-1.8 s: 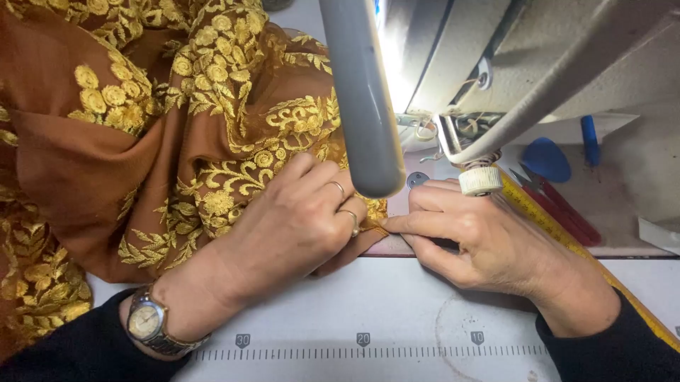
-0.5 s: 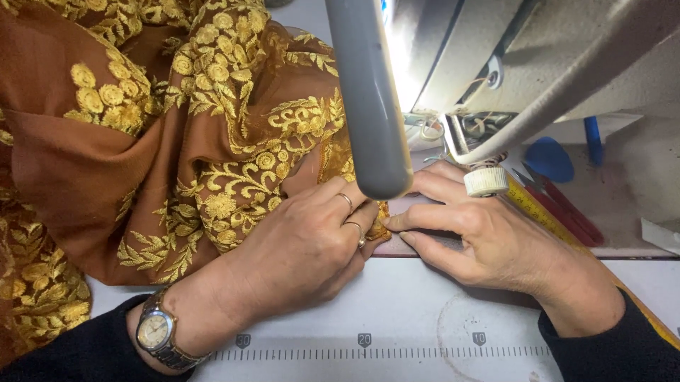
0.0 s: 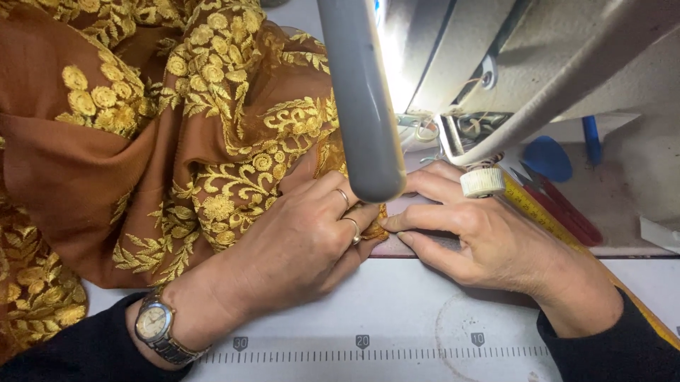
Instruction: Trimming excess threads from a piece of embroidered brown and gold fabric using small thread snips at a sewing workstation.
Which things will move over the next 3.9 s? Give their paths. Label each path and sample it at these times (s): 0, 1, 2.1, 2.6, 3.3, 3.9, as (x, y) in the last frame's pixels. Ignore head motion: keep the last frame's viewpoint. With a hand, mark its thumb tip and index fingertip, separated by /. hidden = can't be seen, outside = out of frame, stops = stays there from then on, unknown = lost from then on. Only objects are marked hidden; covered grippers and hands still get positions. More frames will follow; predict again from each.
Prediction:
left hand: (381, 241)/(381, 211) (375, 219)/(358, 202) (389, 226)/(379, 204) (383, 225)/(380, 203) (358, 241)/(383, 207) (367, 234)/(378, 216)
right hand: (404, 231)/(400, 237) (404, 230)/(389, 230) (404, 225)/(396, 232) (411, 231)/(391, 227) (414, 199)/(397, 201) (403, 199)/(388, 202)

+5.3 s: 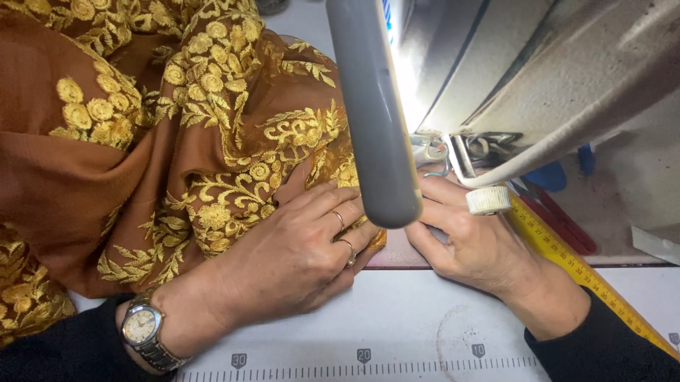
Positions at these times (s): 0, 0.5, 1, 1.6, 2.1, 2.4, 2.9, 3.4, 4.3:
right hand: (407, 208)/(419, 228) (422, 207)/(408, 203) (409, 217)/(411, 234) (407, 221)/(410, 233) (402, 222)/(405, 237) (417, 217)/(409, 215) (407, 227)/(426, 249) stops

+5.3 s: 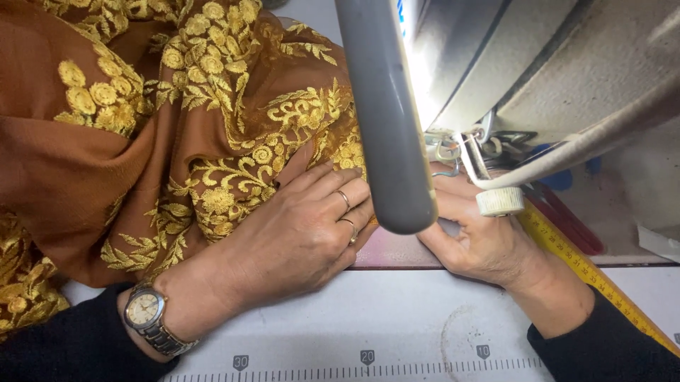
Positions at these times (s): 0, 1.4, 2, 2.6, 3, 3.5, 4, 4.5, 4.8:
brown fabric with gold embroidery: (181, 134) (156, 134) (128, 126) (140, 30) (106, 158) (111, 150) (121, 151) (132, 148) (134, 147)
left hand: (373, 233)/(381, 200) (340, 199)/(348, 183) (356, 254)/(322, 248) (146, 70)/(143, 101) (361, 302)/(383, 276) (329, 189)/(325, 203) (336, 210)/(325, 221) (357, 199)/(339, 219) (351, 205)/(330, 226)
right hand: (412, 207)/(427, 226) (411, 206)/(401, 197) (384, 242)/(372, 247) (378, 316)/(332, 279) (388, 298)/(358, 291) (391, 284)/(370, 278) (393, 294)/(374, 285) stops

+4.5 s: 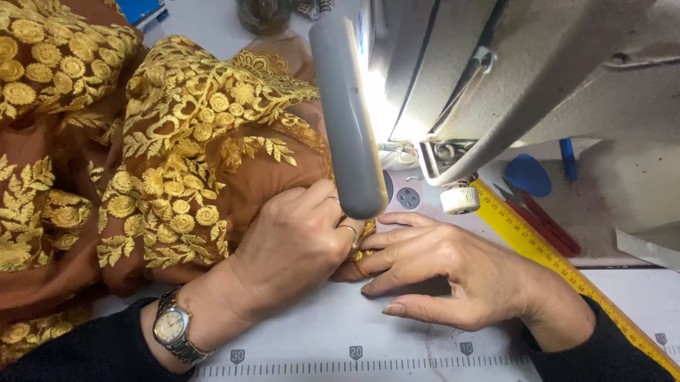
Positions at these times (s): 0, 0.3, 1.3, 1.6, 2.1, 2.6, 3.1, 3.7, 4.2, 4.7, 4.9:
left hand: (354, 219)/(337, 237) (349, 224)/(329, 244) (333, 211)/(327, 243) (347, 220)/(331, 250) (353, 227)/(342, 243) (358, 223)/(344, 245) (357, 228)/(346, 240) (351, 231)/(347, 237) (358, 246)/(345, 237) (371, 255)/(351, 224) (392, 284)/(356, 219)
right hand: (386, 310)/(368, 304) (383, 310)/(367, 304) (385, 311)/(370, 302) (384, 311)/(372, 304) (385, 307)/(373, 301) (392, 301)/(386, 302) (391, 301)/(380, 298) (393, 216)/(393, 226) (398, 217)/(395, 227) (396, 213)/(390, 224) (433, 185)/(436, 172)

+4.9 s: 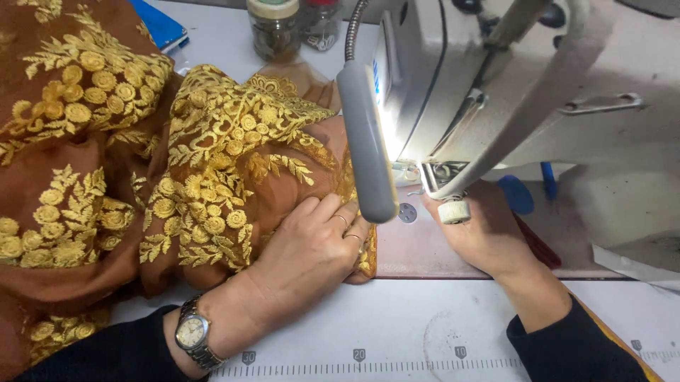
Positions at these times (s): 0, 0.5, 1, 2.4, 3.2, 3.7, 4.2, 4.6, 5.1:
brown fabric with gold embroidery: (181, 175) (145, 138) (106, 172) (161, 163) (119, 181) (113, 184) (109, 182) (100, 179) (50, 198)
red thread snips: (538, 244) (538, 244) hidden (513, 230) (423, 170) (386, 146) (370, 149) (380, 180) (404, 251)
left hand: (389, 282)/(357, 225) (331, 119)/(345, 107) (320, 127)/(312, 164) (342, 152)/(336, 156) (329, 137)/(325, 147) (317, 122)/(312, 142) (314, 118)/(312, 140) (305, 120)/(301, 130) (302, 218)/(287, 232)
right hand: (425, 197)/(427, 185) (386, 179)/(384, 161) (345, 136)/(322, 130) (527, 250)/(522, 223) (476, 174)/(482, 169) (415, 147)/(409, 139) (397, 133)/(371, 126) (477, 173)/(475, 164) (362, 250)/(358, 226)

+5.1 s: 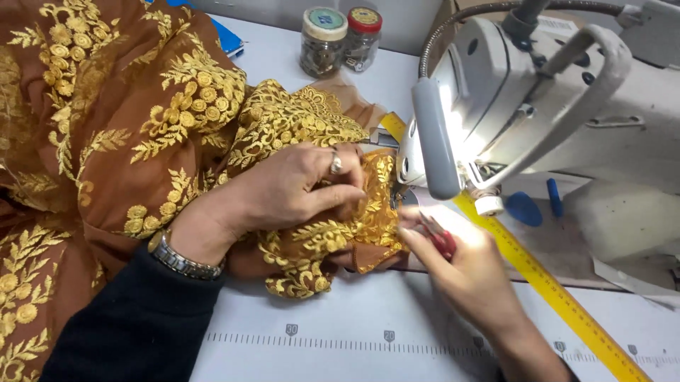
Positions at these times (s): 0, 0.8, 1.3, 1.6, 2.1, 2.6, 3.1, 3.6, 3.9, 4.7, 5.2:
red thread snips: (439, 238) (437, 224) (401, 204) (444, 226) (401, 209) (429, 229) (447, 223) (425, 221) (413, 215) (415, 220) (432, 231)
left hand: (364, 198)/(349, 209) (352, 189)/(346, 193) (353, 196)/(343, 200) (352, 197)/(339, 203) (359, 206)/(343, 217) (355, 203)/(345, 210) (356, 207)/(350, 209) (361, 219)/(357, 216) (357, 215)/(359, 215) (360, 234)/(366, 223) (371, 209)/(357, 210)
right hand: (405, 234)/(398, 215) (398, 211)/(399, 221) (355, 207)/(369, 226) (394, 225)/(402, 244) (356, 215)/(377, 240) (384, 229)/(386, 233) (396, 222)/(406, 243) (385, 223)/(389, 236) (377, 221)/(382, 233) (375, 229)/(380, 246) (403, 220)/(400, 229)

